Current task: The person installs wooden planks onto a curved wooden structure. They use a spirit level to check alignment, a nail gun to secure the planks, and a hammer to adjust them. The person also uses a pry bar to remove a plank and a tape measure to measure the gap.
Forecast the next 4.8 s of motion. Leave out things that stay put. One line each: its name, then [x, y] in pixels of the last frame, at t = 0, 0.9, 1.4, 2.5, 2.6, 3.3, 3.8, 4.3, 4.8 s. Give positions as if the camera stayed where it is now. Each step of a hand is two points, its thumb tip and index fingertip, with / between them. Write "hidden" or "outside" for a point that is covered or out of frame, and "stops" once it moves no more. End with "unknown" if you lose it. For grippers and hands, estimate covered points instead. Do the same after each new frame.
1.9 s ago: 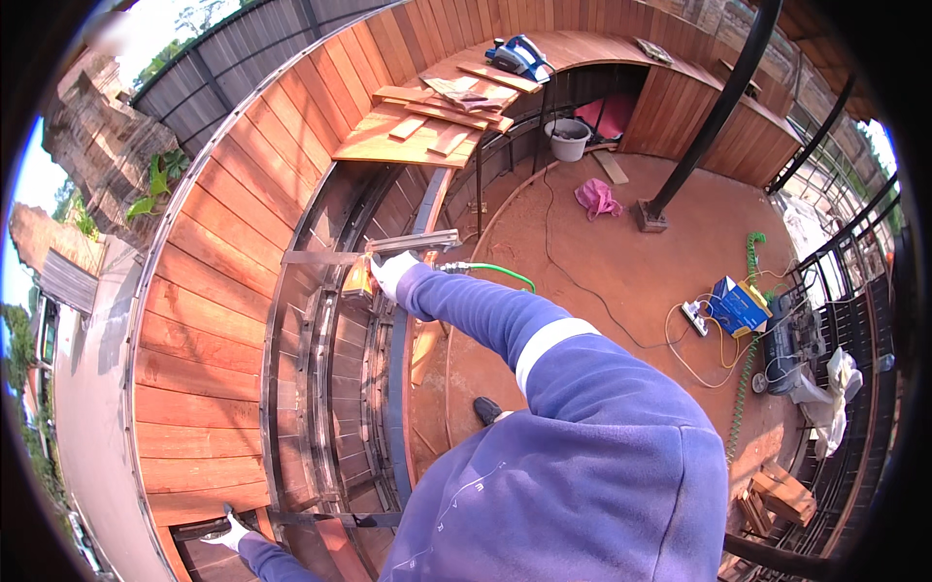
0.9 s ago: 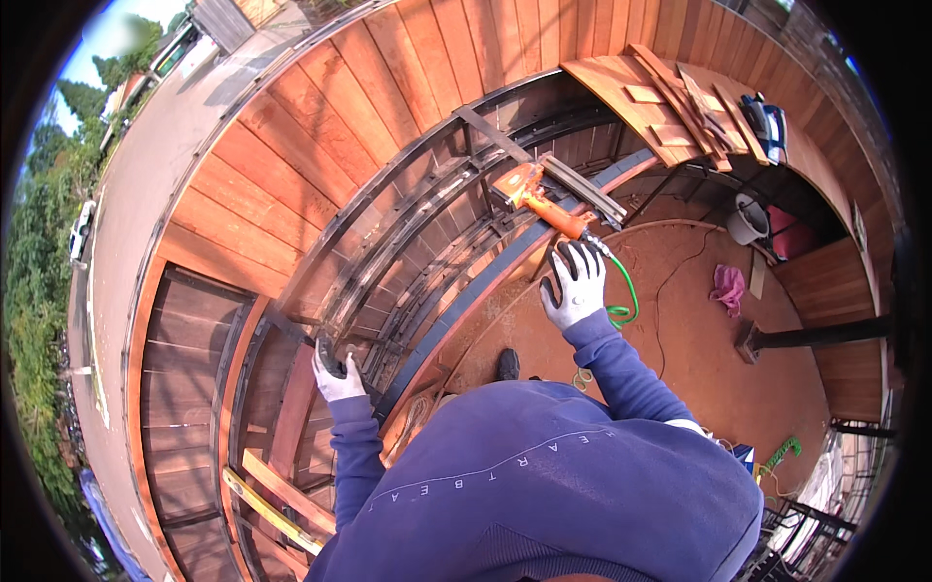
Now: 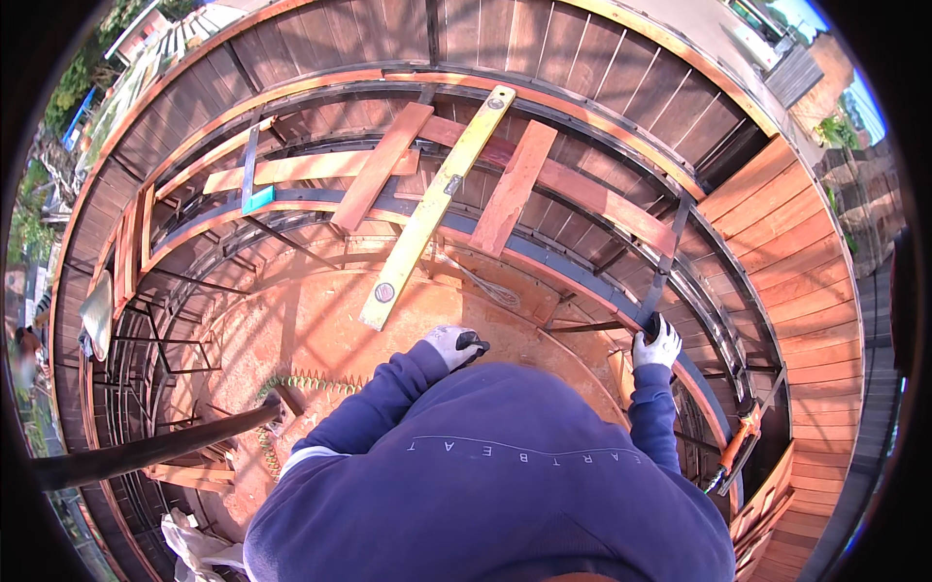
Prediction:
short reddish wooden plank: [514, 188] [521, 195] [572, 238] [707, 148] [706, 149] [709, 150] [696, 139] [715, 145] [692, 228]
left hand: [480, 349]/[479, 348] [437, 321]/[448, 310] [567, 268]/[567, 253] [687, 162]/[691, 154] [686, 166]/[689, 157] [689, 167]/[693, 159] [672, 175]/[669, 165] [703, 149]/[704, 142] [674, 207]/[677, 199]
right hand: [640, 334]/[658, 314] [515, 228]/[520, 216] [600, 319]/[604, 292] [661, 356]/[670, 354] [661, 357]/[670, 355] [665, 356]/[673, 355] [666, 349]/[674, 347] [669, 349]/[677, 347] [692, 347]/[703, 332]

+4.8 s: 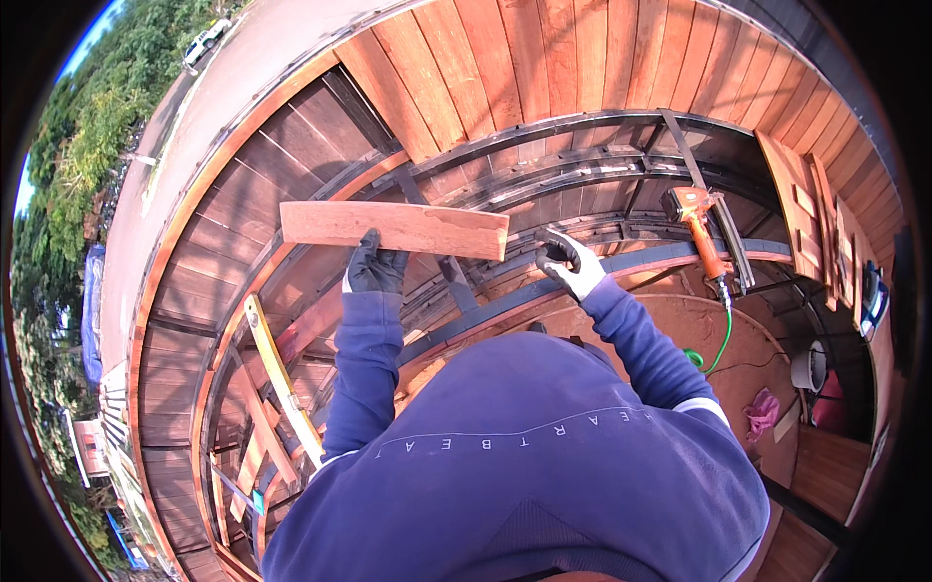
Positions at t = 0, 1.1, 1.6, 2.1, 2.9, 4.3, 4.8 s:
short reddish wooden plank: [395, 228] [450, 406] [440, 407] [485, 384] [622, 305] [556, 292] [507, 316]
left hand: [371, 234]/[371, 218] [509, 437]/[512, 381] [497, 428]/[498, 378] [493, 410]/[488, 355] [636, 332]/[623, 270] [580, 312]/[576, 262] [544, 326]/[537, 277]
right hand: [543, 267]/[542, 237] [542, 408]/[534, 398] [544, 393]/[541, 391] [576, 372]/[569, 369] [718, 280]/[710, 270] [778, 319]/[789, 311] [826, 269]/[835, 256]

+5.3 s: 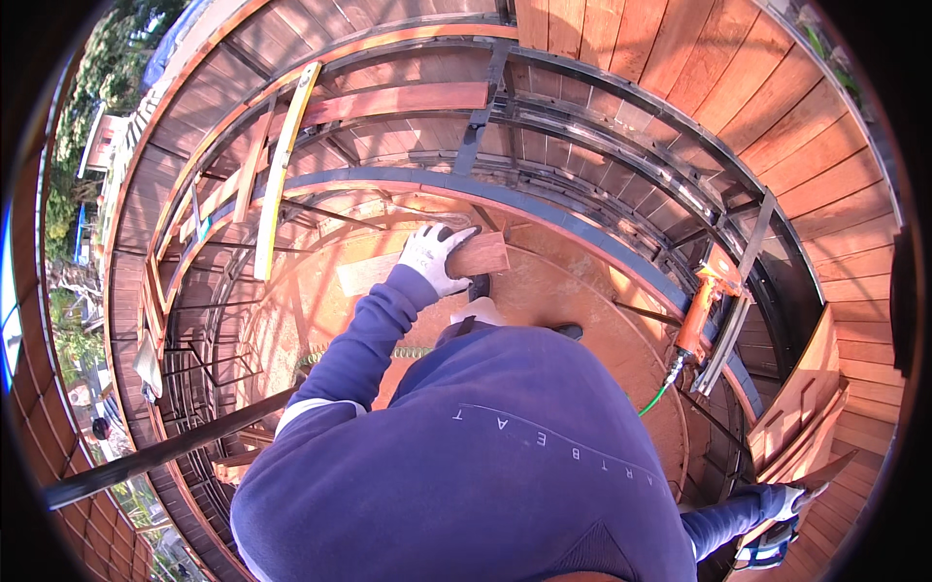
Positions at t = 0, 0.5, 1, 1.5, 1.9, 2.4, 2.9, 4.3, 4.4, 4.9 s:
short reddish wooden plank: [419, 265] [395, 116] [412, 107] [408, 108] [408, 115] [405, 110] [413, 102] [404, 109] stops
hand saw with wooden handle: [815, 479] [812, 251] [479, 169] [442, 159] [421, 144] [390, 141] [399, 126] [395, 136] [396, 123] [384, 135]
left hand: [466, 280]/[475, 229] [448, 124]/[451, 82] [440, 119]/[449, 83] [441, 123]/[449, 88] [466, 85]/[463, 92] stops
right hand: [810, 483]/[815, 483] [753, 410]/[770, 397] [488, 283]/[501, 278] [458, 254]/[473, 251] [424, 247]/[440, 237] [377, 251]/[392, 229] [379, 234]/[386, 219] [395, 235]/[403, 227] [398, 224]/[406, 215] [385, 244]/[393, 229]

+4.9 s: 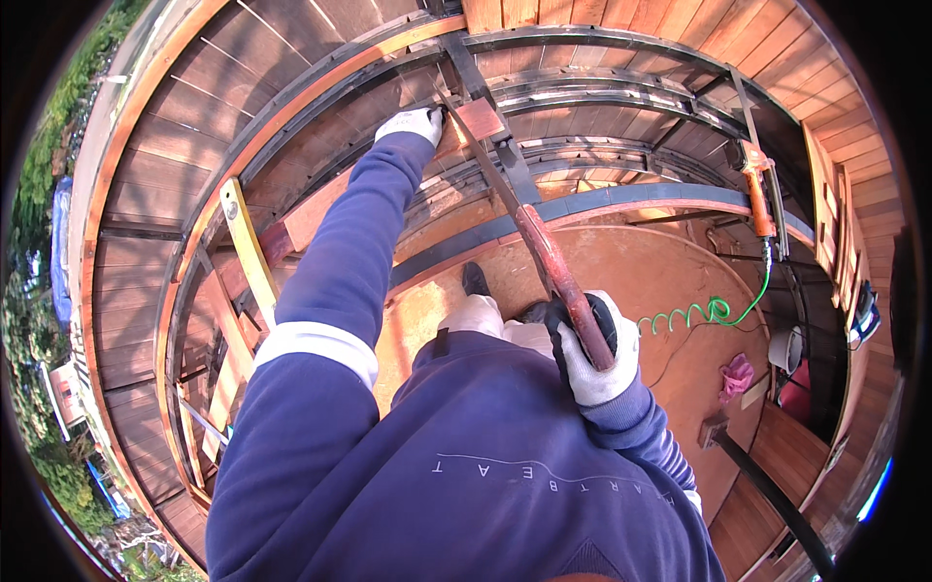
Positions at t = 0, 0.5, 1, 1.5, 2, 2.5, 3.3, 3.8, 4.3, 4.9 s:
hand saw with wooden handle: [515, 208] [504, 181] [532, 227] [508, 181] [537, 209] [506, 174] [521, 194] [521, 198] [525, 205] [510, 180]
left hand: [437, 110]/[432, 117] [435, 116]/[434, 120] [436, 114]/[431, 119] [439, 110]/[434, 117] [457, 105]/[450, 114] [458, 106]/[448, 114] [445, 109]/[436, 123] stops
right hand: [562, 333]/[563, 311] [550, 291]/[554, 275] [574, 345]/[573, 327] [549, 288]/[552, 275] [607, 324]/[605, 310] [576, 257]/[573, 244] [577, 306]/[579, 296] [577, 301]/[579, 293] [580, 309]/[578, 301] [562, 269]/[565, 266]

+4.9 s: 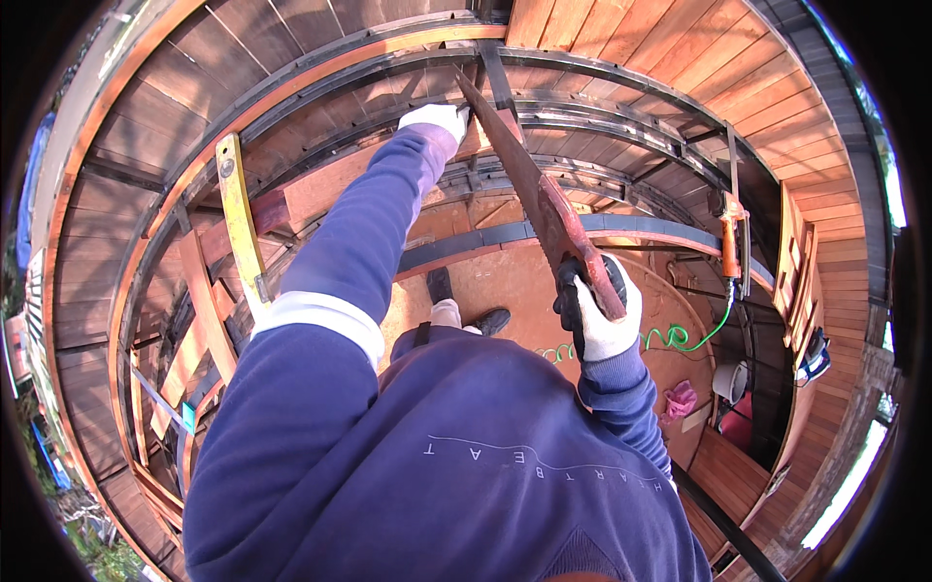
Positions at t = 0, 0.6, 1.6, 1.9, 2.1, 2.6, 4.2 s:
hand saw with wooden handle: [534, 194] [552, 228] [543, 186] [524, 182] [522, 185] [523, 199] [531, 200]
right hand: [569, 281]/[570, 278] [589, 325]/[589, 322] [568, 276]/[570, 272] [548, 274]/[550, 268] [546, 277]/[546, 271] [548, 299]/[550, 290] [551, 294]/[553, 287]

